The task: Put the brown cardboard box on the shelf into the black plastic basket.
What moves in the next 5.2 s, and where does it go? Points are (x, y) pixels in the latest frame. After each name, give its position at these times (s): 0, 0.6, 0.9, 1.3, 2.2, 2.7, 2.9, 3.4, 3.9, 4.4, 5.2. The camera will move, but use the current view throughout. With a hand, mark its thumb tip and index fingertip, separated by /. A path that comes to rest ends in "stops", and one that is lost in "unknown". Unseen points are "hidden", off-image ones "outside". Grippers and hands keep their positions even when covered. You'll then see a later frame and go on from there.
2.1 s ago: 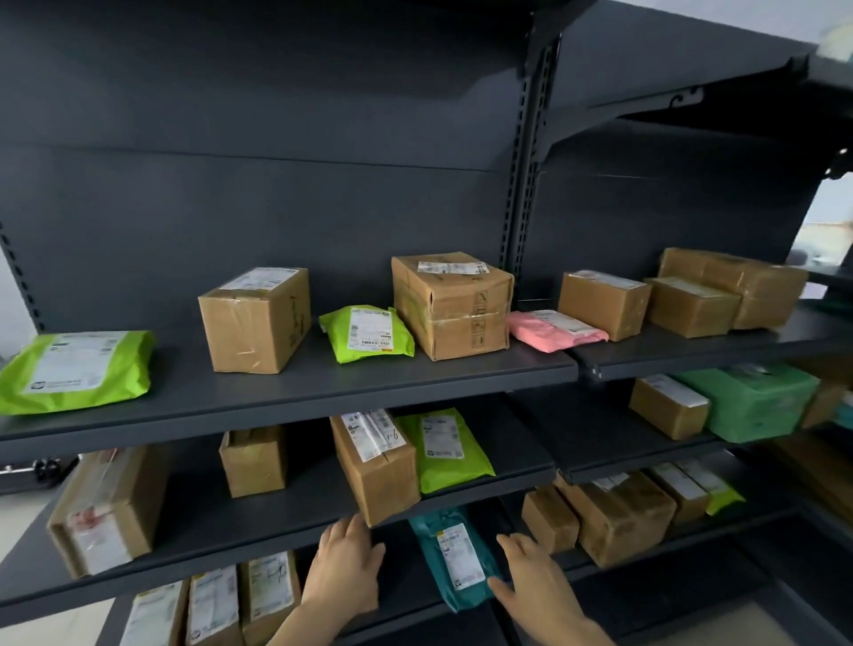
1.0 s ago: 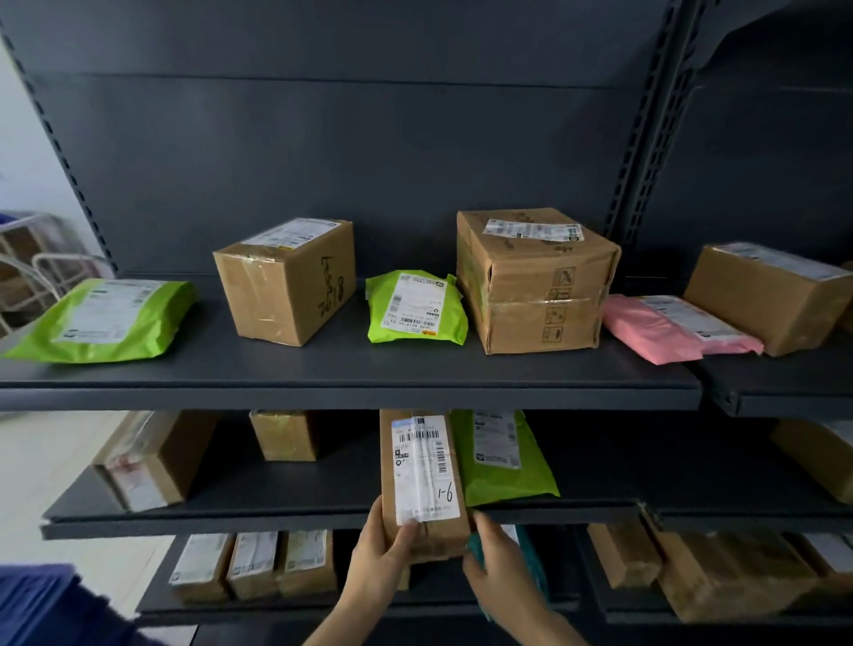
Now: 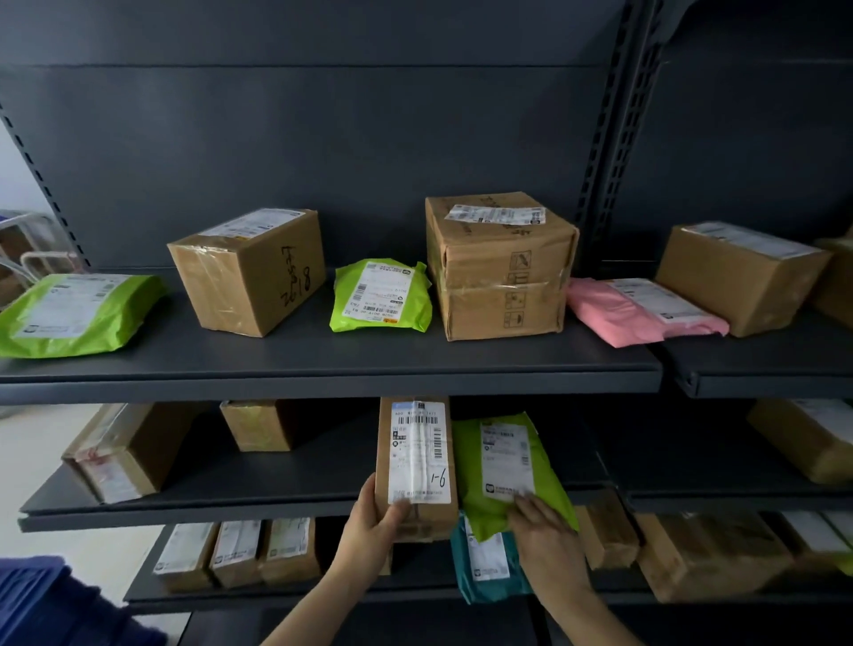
brown cardboard box with label marked 1-6: (416, 466) (439, 459) (446, 452) stops
lime green mailer bag: (509, 470) (525, 449) stops
brown box with yellowish tape and red-bordered sticker: (257, 425) (257, 425) (257, 425) (257, 425) (257, 425) (257, 425) (257, 425) (257, 425) (240, 443) (211, 442) (176, 470)
brown box with white tape and blue-bordered sticker: (127, 450) (127, 450) (127, 450) (127, 450) (127, 450) (127, 450) (127, 450) (127, 450) (127, 450) (124, 432) (120, 465)
left hand: (406, 502)/(390, 471) (430, 471)/(418, 455) (434, 442)/(428, 446) (415, 467)/(385, 458) (207, 616)/(188, 550) (174, 522)/(169, 480) (200, 494)/(197, 458) (241, 453)/(241, 421) (216, 488)/(222, 465) (119, 468)/(93, 430) (93, 490)/(75, 470)
right hand: (526, 582)/(508, 541) (529, 546)/(515, 508) (537, 535)/(519, 494) (525, 515)/(529, 515) (342, 644)/(356, 618) (241, 529)/(271, 489) (255, 493)/(282, 461) (271, 447)/(297, 420) (248, 487)/(276, 463) (185, 454)/(246, 416) (185, 474)/(235, 462)

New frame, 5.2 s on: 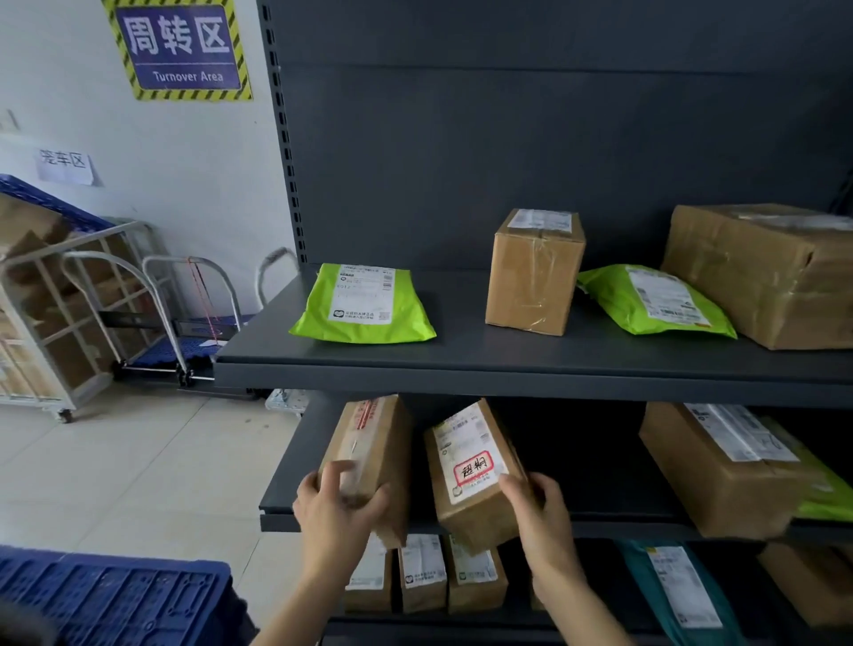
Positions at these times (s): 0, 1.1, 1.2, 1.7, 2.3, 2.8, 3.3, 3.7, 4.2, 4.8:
brown box with yellowish tape and red-bordered sticker: (476, 474) (492, 475) (493, 477) (451, 482) (461, 485) (461, 482) (483, 538) outside outside outside
brown box with white tape and blue-bordered sticker: (367, 466) (388, 468) (393, 474) (369, 463) (374, 474) (376, 473) (371, 517) (376, 569) outside outside
left hand: (387, 490)/(363, 467) (408, 484)/(369, 466) (374, 476)/(373, 490) (410, 488)/(342, 458) (347, 508)/(364, 494) (349, 485)/(349, 493) (356, 574)/(354, 539) outside/(336, 636) unknown
right hand: (495, 478)/(517, 471) (519, 495)/(522, 493) (521, 497)/(523, 495) (474, 504)/(483, 497) (491, 506)/(495, 505) (487, 489)/(490, 502) (516, 559)/(520, 523) outside/(608, 600) outside outside

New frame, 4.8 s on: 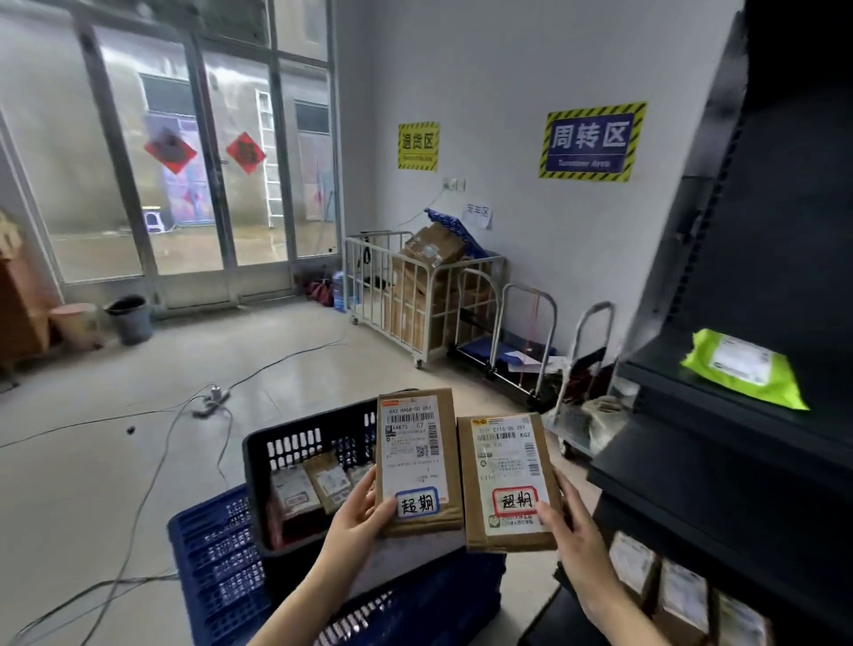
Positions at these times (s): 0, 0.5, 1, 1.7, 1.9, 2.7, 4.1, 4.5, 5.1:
brown box with yellowish tape and red-bordered sticker: (508, 480) (423, 440) (381, 432) (371, 457) (362, 467) stops
brown box with white tape and blue-bordered sticker: (417, 459) (354, 433) (321, 441) (294, 487) (292, 495) (291, 491) (294, 474) stops
left hand: (399, 500)/(384, 464) (327, 449)/(316, 425) (300, 441)/(288, 420) (297, 458)/(277, 459) (297, 466)/(276, 468) (301, 461)/(276, 469) (305, 454)/(295, 428) (369, 475)/(362, 441) (584, 580)/(572, 529)
right hand: (534, 501)/(545, 468) (425, 448)/(437, 422) (379, 422)/(394, 408) (382, 434)/(385, 427) (371, 444)/(376, 439) (352, 447)/(356, 441) (359, 454)/(364, 432) (422, 486)/(433, 459) (676, 630)/(689, 594)

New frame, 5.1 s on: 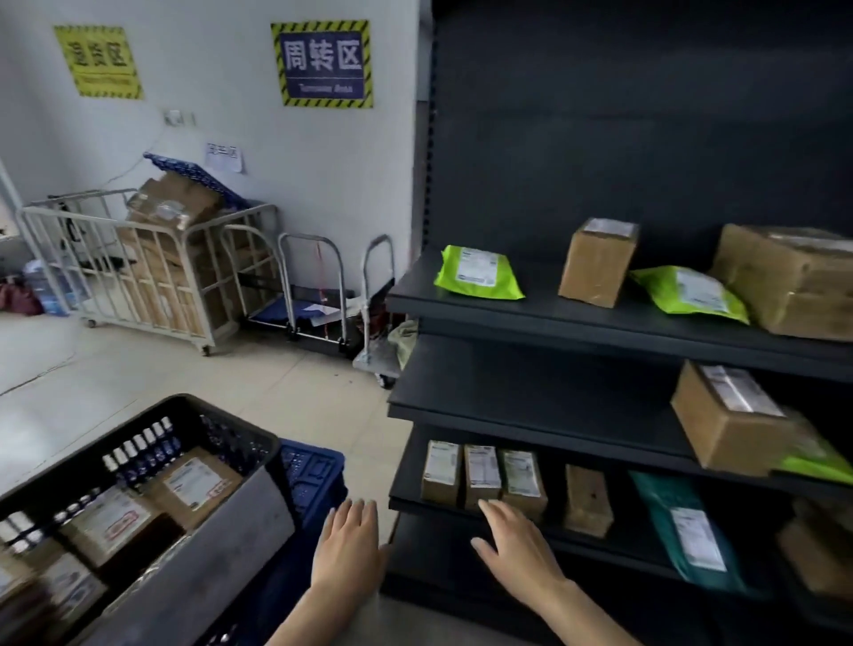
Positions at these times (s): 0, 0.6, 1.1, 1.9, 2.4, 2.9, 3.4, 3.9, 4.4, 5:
small narrow brown box with red-bordered sticker: (588, 499) (588, 499) (588, 499) (588, 499) (588, 499) (588, 499) (588, 499) (611, 497) (598, 506) (585, 503)
left hand: (391, 530)/(373, 484) (533, 534)/(509, 489) (493, 527)/(479, 489) (504, 487)/(487, 471) (507, 501)/(487, 477) (463, 473)/(453, 463) (461, 482)/(455, 467) (484, 476)/(474, 457) (545, 532)/(540, 500) (585, 516)/(580, 508)
right hand: (470, 529)/(476, 488) (601, 532)/(599, 498) (545, 521)/(548, 494) (505, 502)/(526, 477) (512, 531)/(526, 498) (521, 508)/(530, 484) (531, 511)/(538, 486) (601, 501)/(627, 477) (600, 513)/(615, 493) (616, 524)/(597, 524)

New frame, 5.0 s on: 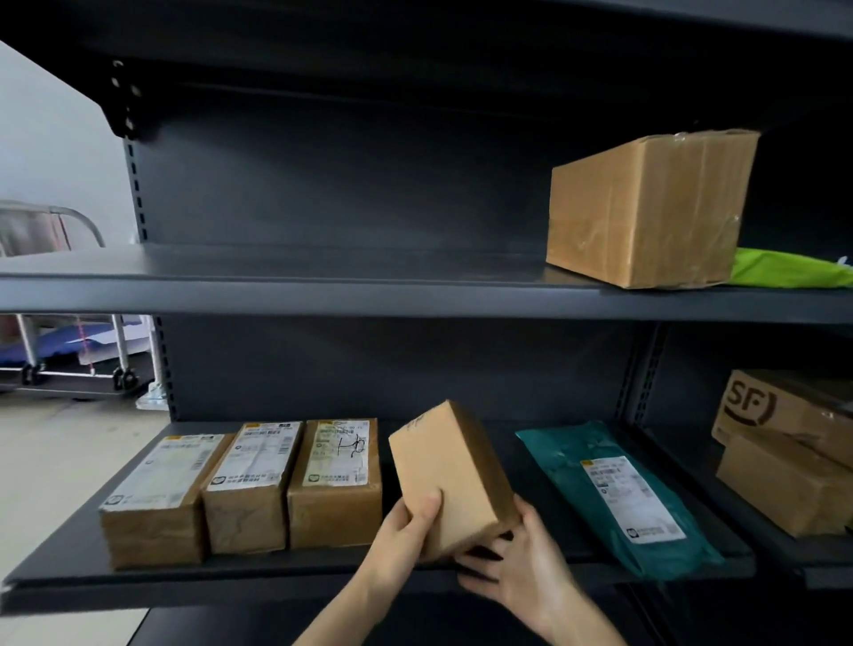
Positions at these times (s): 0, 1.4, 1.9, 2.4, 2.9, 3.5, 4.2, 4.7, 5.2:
small narrow brown box with red-bordered sticker: (452, 480) (455, 493) (467, 493) (513, 503) (847, 343) hidden outside outside outside
teal mailer bag: (621, 497) (611, 489) (550, 476) (539, 480) stops
left hand: (442, 486)/(438, 482) (450, 472)/(437, 471) (467, 473)/(460, 482) (542, 496)/(490, 470) unknown
right hand: (504, 496)/(473, 507) (631, 522)/(645, 496) (526, 507)/(523, 500) (567, 529)/(543, 486) outside unknown

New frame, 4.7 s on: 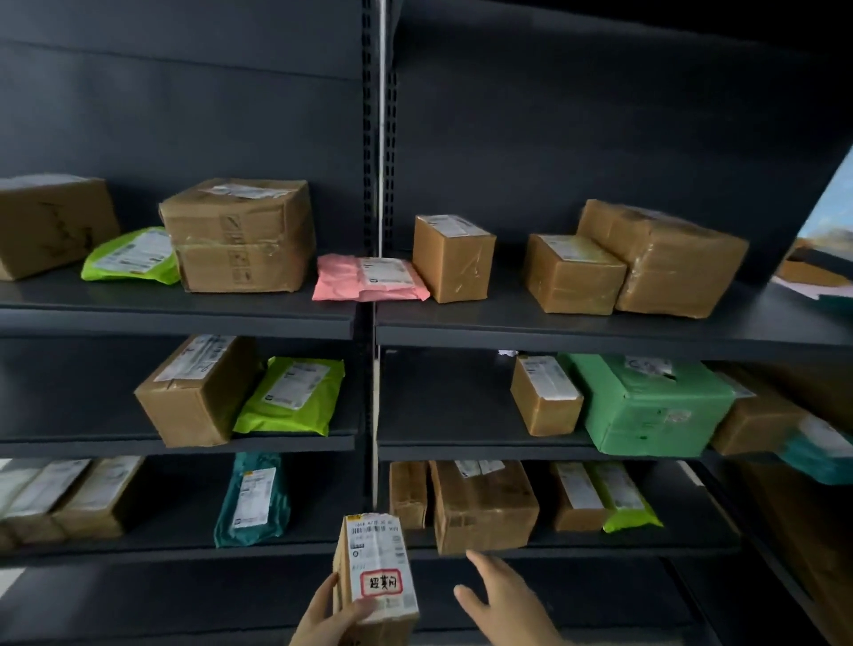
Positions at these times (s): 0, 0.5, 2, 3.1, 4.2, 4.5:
small narrow brown box with red-bordered sticker: (376, 577) (357, 543) (335, 543) (313, 541) (313, 552) (324, 545)
small taped brown box with barcode label: (408, 493) (408, 493) (389, 511) (377, 516) stops
left hand: (378, 639)/(362, 583) (364, 555)/(347, 541) (338, 561)/(320, 530) (312, 555)/(301, 539) (314, 565)/(299, 547) (324, 558)/(309, 539)
right hand: (452, 571)/(464, 531) (403, 523)/(407, 494) (383, 529)/(415, 499) (389, 515)/(392, 508) (363, 554)/(363, 536) (387, 528)/(378, 522)

